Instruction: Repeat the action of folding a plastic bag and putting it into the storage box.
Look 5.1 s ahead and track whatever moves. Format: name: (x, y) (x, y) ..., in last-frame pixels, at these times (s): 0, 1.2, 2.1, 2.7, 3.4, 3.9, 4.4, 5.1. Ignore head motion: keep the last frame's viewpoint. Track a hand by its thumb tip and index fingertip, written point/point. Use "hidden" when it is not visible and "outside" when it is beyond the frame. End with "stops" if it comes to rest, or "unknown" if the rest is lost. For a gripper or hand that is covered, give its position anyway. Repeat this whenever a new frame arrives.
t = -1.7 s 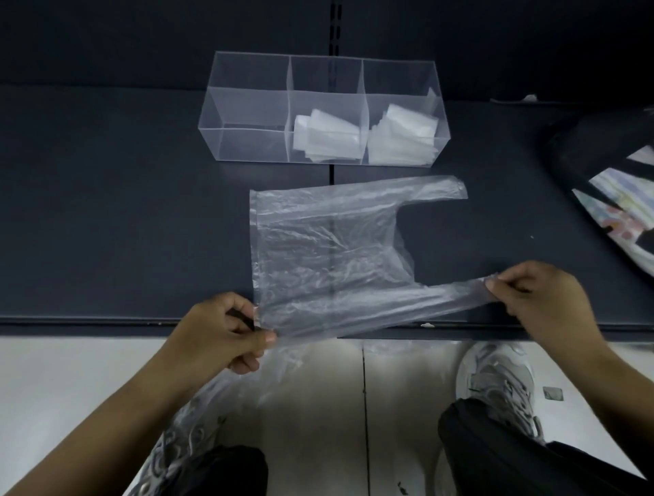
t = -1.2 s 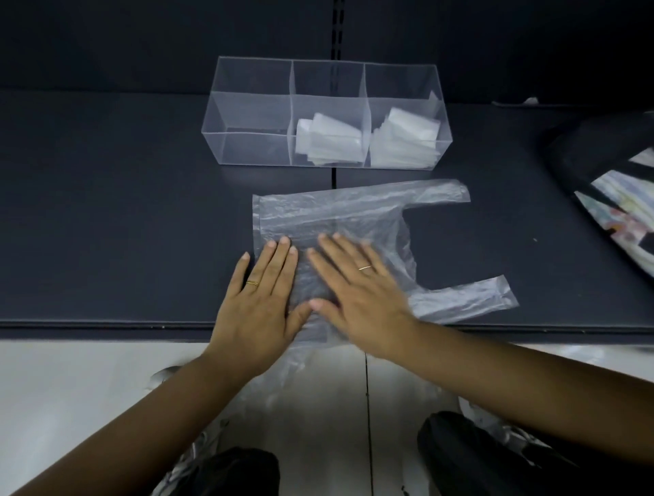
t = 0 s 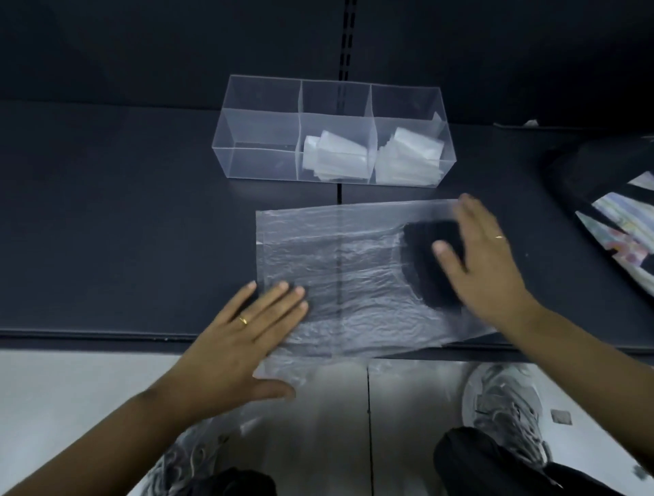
clear plastic bag: (342, 281) (320, 263) (302, 263) (314, 266) (314, 269) (320, 257) (313, 258) (336, 256)
left hand: (298, 376)/(302, 302) (224, 240)/(226, 258) (291, 295)/(264, 242) (278, 299)/(259, 243) (298, 309)/(310, 289) (205, 266)/(214, 262) (306, 308)/(283, 262) (307, 310)/(285, 264)
right hand: (434, 241)/(455, 204) (435, 230)/(436, 240) (299, 270)/(308, 225) (388, 277)/(390, 251) (338, 326)/(335, 259) (365, 240)/(369, 252) (318, 259)/(314, 215) (434, 230)/(433, 210)

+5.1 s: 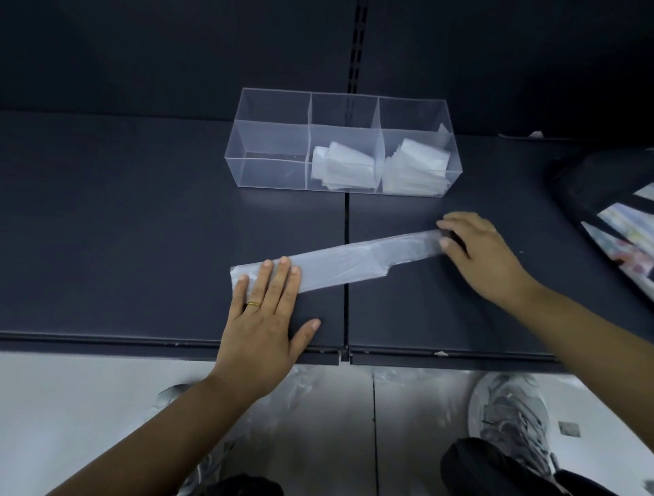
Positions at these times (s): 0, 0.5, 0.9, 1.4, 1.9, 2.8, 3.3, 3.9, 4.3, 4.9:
clear plastic bag: (342, 264) (355, 287) (369, 314) (332, 292) (340, 297) (327, 293) (323, 278) (334, 286) (326, 280) (341, 243)
left hand: (314, 317)/(293, 272) (318, 319)/(303, 268) (440, 340)/(447, 297) (358, 289)/(377, 286) (306, 246)/(316, 258) (376, 349)/(363, 313) (322, 281)/(336, 281) (333, 284)/(329, 250) (346, 299)/(306, 248) (322, 236)/(320, 239)
right hand: (439, 240)/(438, 219) (453, 303)/(454, 292) (467, 334)/(457, 345) (387, 329)/(379, 308) (381, 320)/(381, 309) (378, 311)/(381, 301) (354, 324)/(329, 279) (333, 278)/(335, 280) (330, 279)/(342, 284) (352, 230)/(357, 225)

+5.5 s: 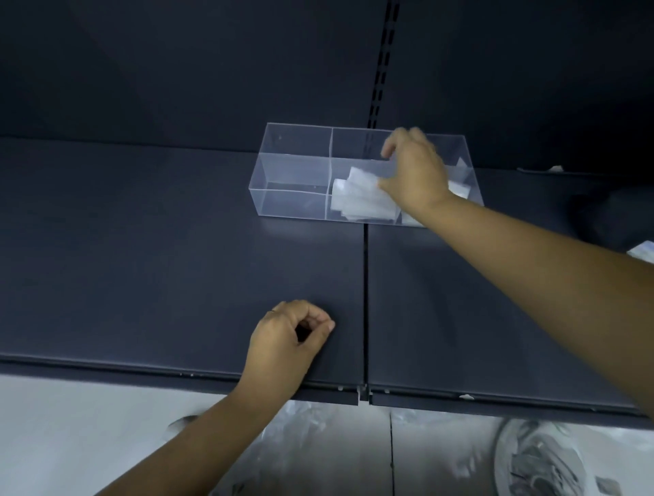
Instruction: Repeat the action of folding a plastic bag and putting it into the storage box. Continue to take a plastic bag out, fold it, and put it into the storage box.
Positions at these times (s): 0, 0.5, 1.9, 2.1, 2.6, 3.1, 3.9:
clear plastic bag: (286, 435) (286, 435) (398, 354) (374, 341) (349, 342) (358, 401) (383, 395)
left hand: (329, 325)/(331, 329) (284, 348)/(277, 315) (331, 281)/(366, 301) (304, 290)/(309, 305) (318, 304)/(322, 300) (282, 275)/(294, 294) (388, 262)/(382, 267)
right hand: (381, 176)/(384, 157) (316, 242)/(318, 241) (436, 273)/(447, 295) (479, 264)/(477, 257) (358, 287)/(369, 283) (468, 372)/(418, 229) (378, 260)/(381, 262)

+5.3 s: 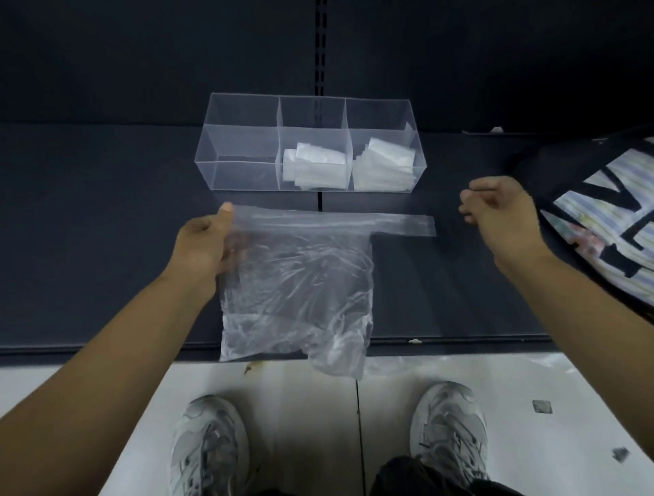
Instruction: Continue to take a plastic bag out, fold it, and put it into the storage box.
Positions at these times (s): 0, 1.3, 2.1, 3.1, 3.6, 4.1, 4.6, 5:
clear plastic bag: (301, 281) (323, 288) (330, 288) (303, 286) (306, 266) (303, 267) (313, 268) (317, 268)
left hand: (228, 202)/(242, 221) (263, 325)/(240, 316) (271, 290)/(245, 245) (207, 318)/(227, 312) (224, 243)/(220, 261) (290, 286)/(273, 242) (279, 301)/(231, 246) (320, 329)/(309, 269)
right hand: (463, 194)/(464, 191) (471, 301)/(478, 290) (442, 256)/(463, 227) (459, 306)/(448, 311) (417, 228)/(427, 245) (327, 253)/(318, 223) (369, 251)/(378, 212) (373, 306)/(374, 296)

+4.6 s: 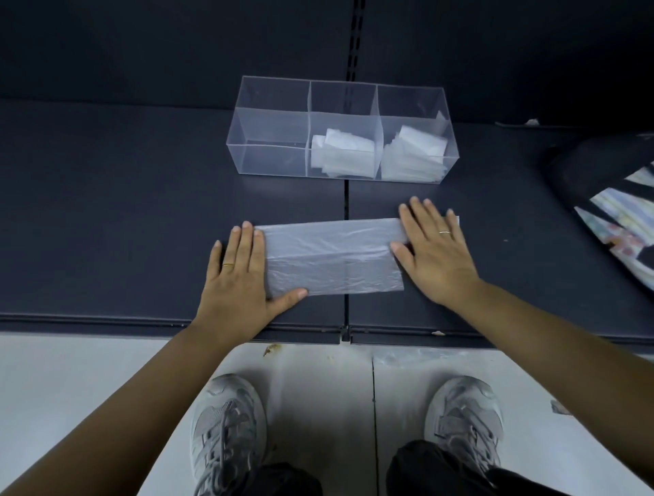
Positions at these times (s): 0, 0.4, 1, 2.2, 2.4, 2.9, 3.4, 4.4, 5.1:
clear plastic bag: (337, 256) (342, 255) (339, 256) (356, 247) (350, 252) (345, 253) (350, 273) (348, 280) (354, 267)
left hand: (305, 286)/(257, 229) (345, 315)/(335, 256) (325, 289)/(332, 277) (330, 298)/(311, 252) (331, 299)/(311, 257) (332, 299)/(311, 257) (434, 366)/(420, 273) (322, 242)/(325, 252) (374, 308)/(379, 285)
right hand: (394, 241)/(405, 203) (396, 296)/(397, 287) (370, 314)/(370, 237) (316, 283)/(309, 241) (362, 278)/(369, 228) (439, 232)/(442, 233) (449, 330)/(446, 314) (387, 291)/(387, 288) (402, 281)/(397, 271)

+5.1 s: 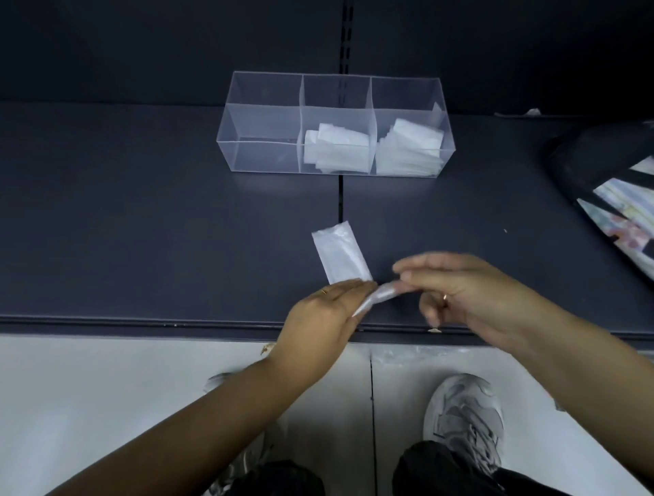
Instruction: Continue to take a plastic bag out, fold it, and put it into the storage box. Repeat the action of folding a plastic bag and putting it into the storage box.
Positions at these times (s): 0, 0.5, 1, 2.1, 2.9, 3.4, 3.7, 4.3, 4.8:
clear plastic bag: (347, 264) (349, 264) (351, 264) (353, 171) (324, 153) (343, 151) stops
clear plastic bag: (409, 354) (409, 354) (409, 354) (409, 354) (409, 354) (409, 354) (415, 360) (388, 311) (322, 241)
left hand: (368, 306)/(373, 283) (334, 242)/(348, 248) (346, 270)/(337, 228) (306, 210)/(306, 210) (324, 277)/(320, 260) (324, 303)/(316, 260) (327, 300)/(315, 259) (323, 276)/(327, 288) (364, 290)/(329, 216)
right hand: (396, 278)/(391, 267) (364, 266)/(370, 269) (357, 255)/(360, 264) (368, 162)/(374, 153) (310, 140)/(328, 156) (421, 358)/(449, 349) (422, 359)/(429, 366) (476, 189)/(456, 208) (371, 235)/(373, 222)

